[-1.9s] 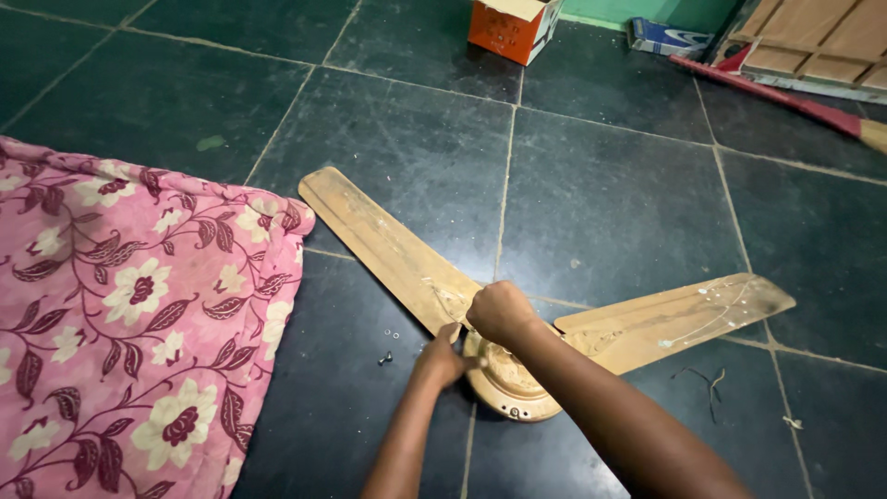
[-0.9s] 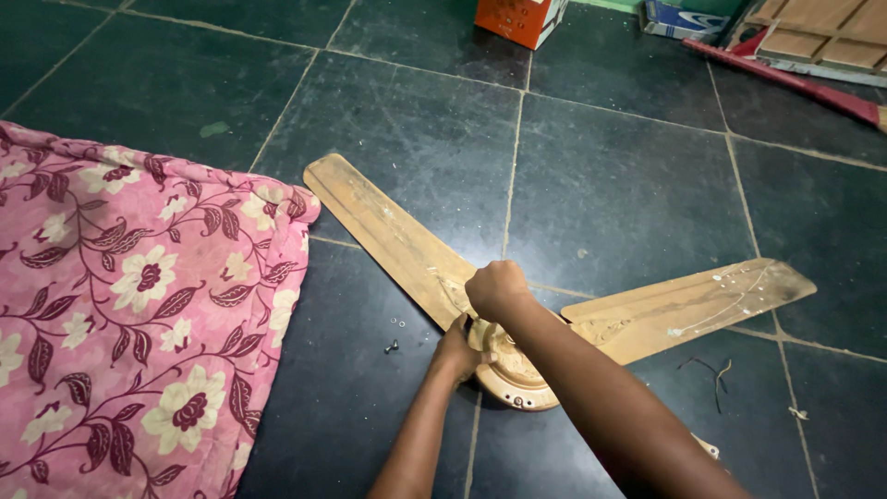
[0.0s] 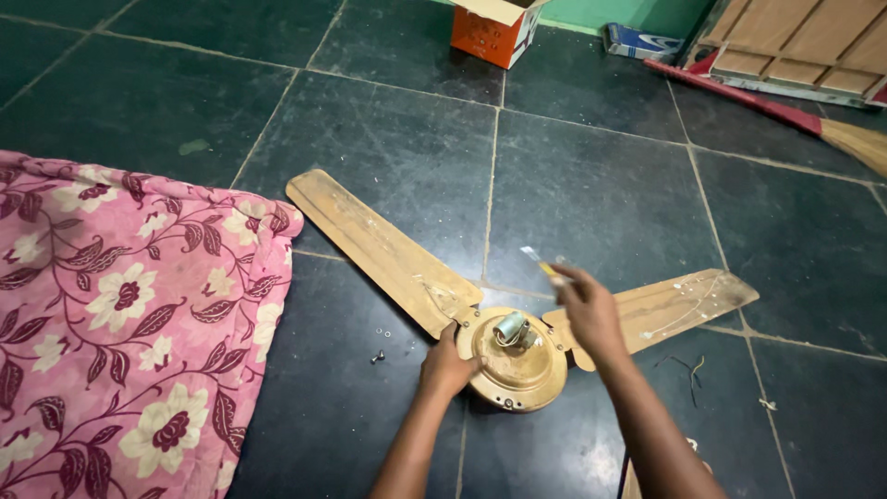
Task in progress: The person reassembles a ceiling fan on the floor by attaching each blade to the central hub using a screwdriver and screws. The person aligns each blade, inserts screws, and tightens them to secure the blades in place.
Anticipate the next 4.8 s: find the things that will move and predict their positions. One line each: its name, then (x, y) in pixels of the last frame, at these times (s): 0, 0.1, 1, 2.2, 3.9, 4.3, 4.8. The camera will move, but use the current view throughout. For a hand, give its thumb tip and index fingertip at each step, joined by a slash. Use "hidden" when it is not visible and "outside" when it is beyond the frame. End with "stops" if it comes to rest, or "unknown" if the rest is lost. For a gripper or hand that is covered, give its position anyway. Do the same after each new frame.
tan ceiling fan hub with two blades: (513, 358) (515, 357) (525, 343) (546, 300) stops
tan fan blade with red emblem: (633, 484) (633, 484) (633, 484) (633, 484) hidden hidden (386, 279)
yellow-handled screwdriver: (552, 273) (583, 281) (627, 373) (606, 382) hidden hidden (542, 357)
left hand: (485, 361)/(453, 322) (489, 367)/(446, 322) (511, 378)/(474, 308) (423, 328)/(409, 306) (320, 299)/(318, 285) (367, 288)/(369, 271) (406, 293)/(399, 257)
right hand: (556, 285)/(553, 271) (589, 291)/(583, 288) (607, 362)/(608, 365) (595, 387)/(586, 377) unknown

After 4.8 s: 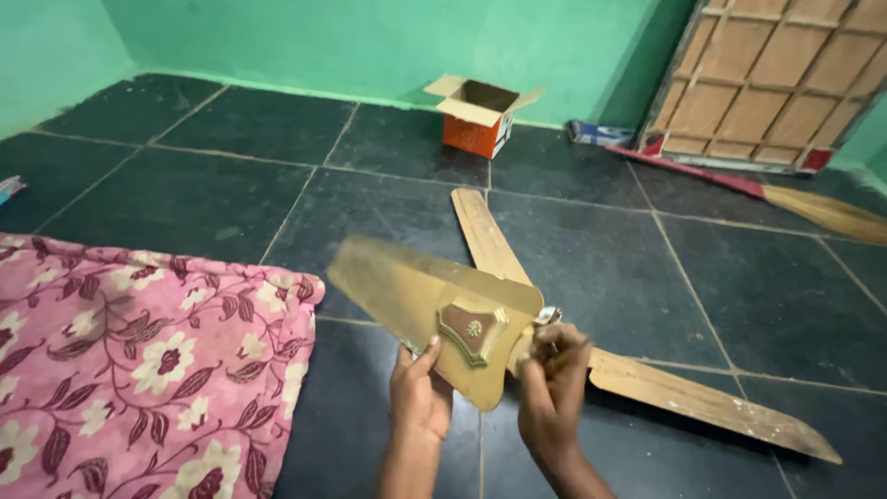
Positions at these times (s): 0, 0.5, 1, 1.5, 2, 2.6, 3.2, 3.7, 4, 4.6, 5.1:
tan fan blade with red emblem: (430, 312) (428, 320) (469, 330) (424, 326) (423, 320) (464, 354) (465, 370) (470, 366) (460, 355) stops
yellow-handled screwdriver: (554, 363) (557, 387) (599, 391) (592, 432) (542, 446) (562, 436) (539, 458) (536, 450) (502, 433) (502, 446) (505, 444)
left hand: (437, 336)/(425, 311) (441, 350)/(456, 341) (452, 358)/(464, 353) (397, 357)/(411, 316) (419, 397)/(471, 344) (417, 391)/(471, 354) (429, 403)/(459, 394) (471, 433)/(445, 408) (496, 461)/(469, 403) (482, 434)/(474, 413) (478, 431)/(474, 416)
right hand: (530, 353)/(550, 327) (530, 386)/(529, 376) (569, 395)/(567, 400) (578, 428)/(571, 431) (523, 437)/(514, 442) (568, 458)/(558, 421) (539, 466)/(536, 444) (537, 453)/(533, 441) (512, 450)/(501, 432) stops

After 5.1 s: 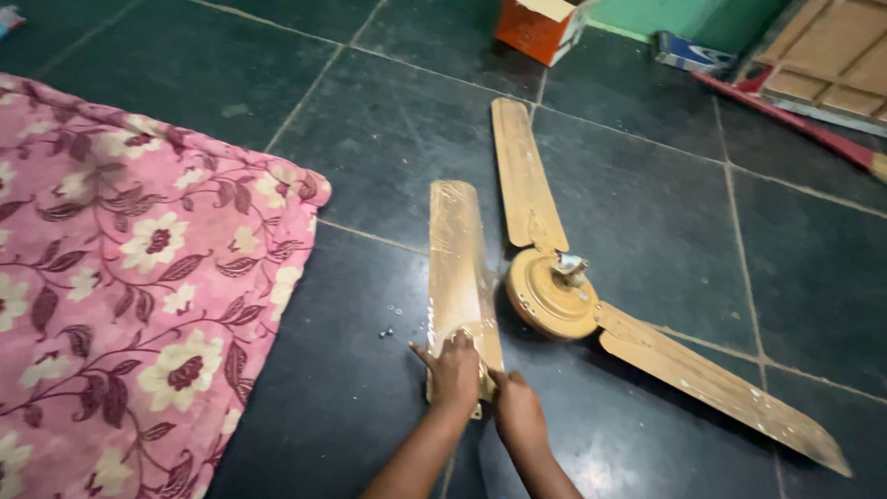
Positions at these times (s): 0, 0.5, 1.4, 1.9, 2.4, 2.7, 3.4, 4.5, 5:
yellow-handled screwdriver: (489, 374) hidden hidden hidden (488, 375) (488, 362) (491, 360) (500, 386) (499, 389)
right hand: (498, 388)/(490, 369) (497, 372)/(488, 354) (490, 360)/(486, 350) (500, 396)/(490, 375) (497, 385)/(490, 368) (497, 375)/(489, 357) (492, 361)/(489, 351) (504, 389)/(501, 379) (506, 394)/(503, 384)

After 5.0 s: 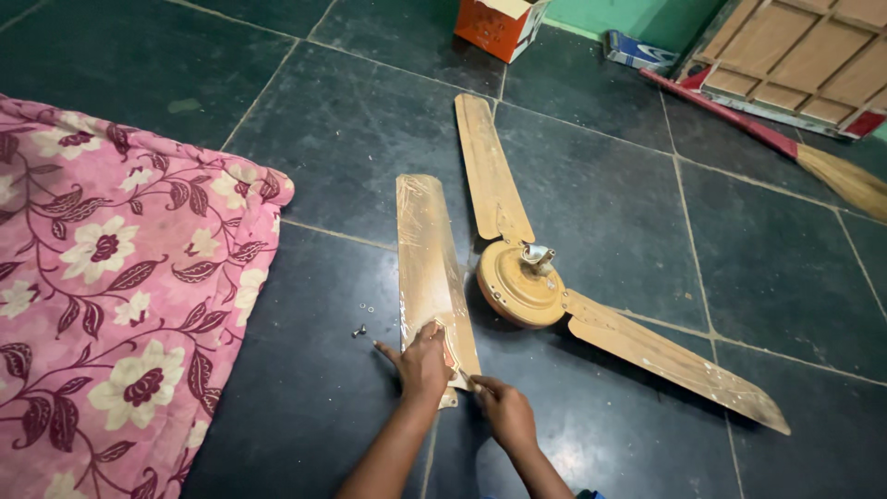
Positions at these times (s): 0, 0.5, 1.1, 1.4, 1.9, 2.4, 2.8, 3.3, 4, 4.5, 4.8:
yellow-handled screwdriver: (471, 383) (466, 370) (461, 377) (462, 378) (463, 377) (464, 368) (464, 367) (467, 368) (464, 374) (464, 375) (470, 359)
left hand: (446, 368)/(439, 331) (436, 333)/(440, 322) (436, 335)/(440, 327) (435, 333)/(440, 321) (436, 335)/(440, 322) (437, 332)/(440, 320) (437, 331)/(441, 320) (438, 330)/(442, 319) (440, 334)/(443, 325) stops
right hand: (478, 387)/(475, 377) (465, 383)/(467, 359) (462, 387)/(463, 365) (463, 388)/(463, 367) (463, 385)/(465, 365) (466, 379)/(467, 359) (466, 381)/(468, 360) (467, 380)/(468, 358) (468, 386)/(468, 365) (467, 389)/(466, 368) (475, 374)/(472, 355)

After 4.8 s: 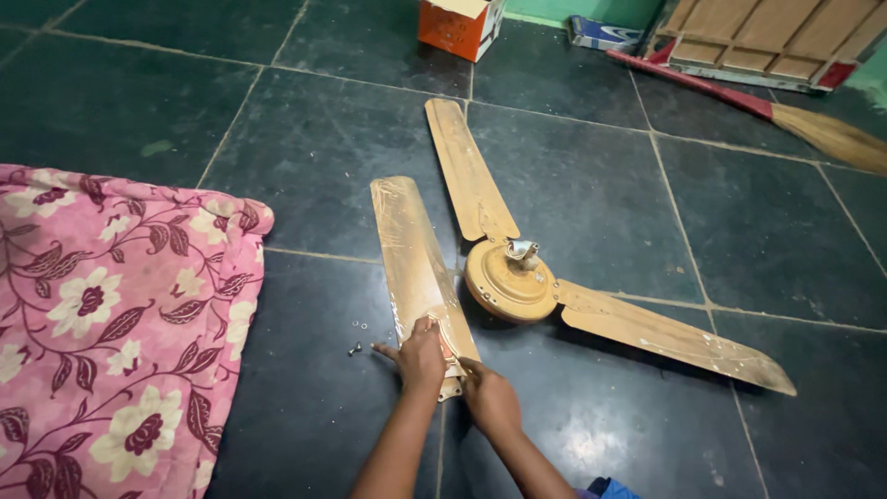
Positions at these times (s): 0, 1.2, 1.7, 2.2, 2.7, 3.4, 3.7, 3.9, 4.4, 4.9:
yellow-handled screwdriver: (462, 365) (465, 358) (451, 333) (476, 356) (459, 352) (453, 347) (444, 330) (449, 340) (464, 368) (460, 358)
right hand: (468, 380)/(464, 360) (471, 369)/(462, 349) (456, 345)/(448, 329) (482, 366)/(472, 350) (463, 359)/(456, 345) (456, 354)/(451, 339) (446, 336)/(443, 323) (453, 349)/(448, 334) (473, 377)/(463, 362) (467, 368)/(456, 351)

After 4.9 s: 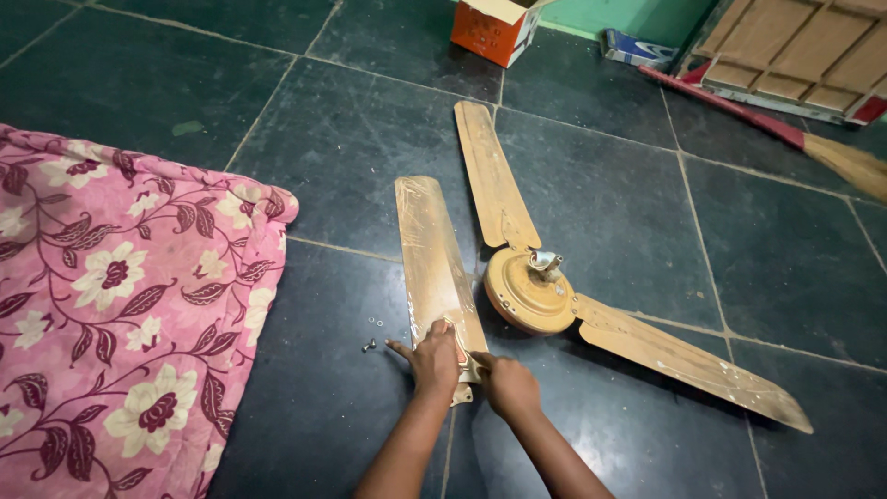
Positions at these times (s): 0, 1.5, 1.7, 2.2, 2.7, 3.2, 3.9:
yellow-handled screwdriver: (477, 362) (467, 337) (466, 341) (477, 356) (468, 339) (484, 370) (471, 342)
right hand: (483, 372)/(474, 354) (472, 349)/(464, 332) (473, 352)/(466, 335) (482, 365)/(473, 350) (472, 352)/(466, 334) (492, 379)/(480, 364) (474, 352)/(469, 337)

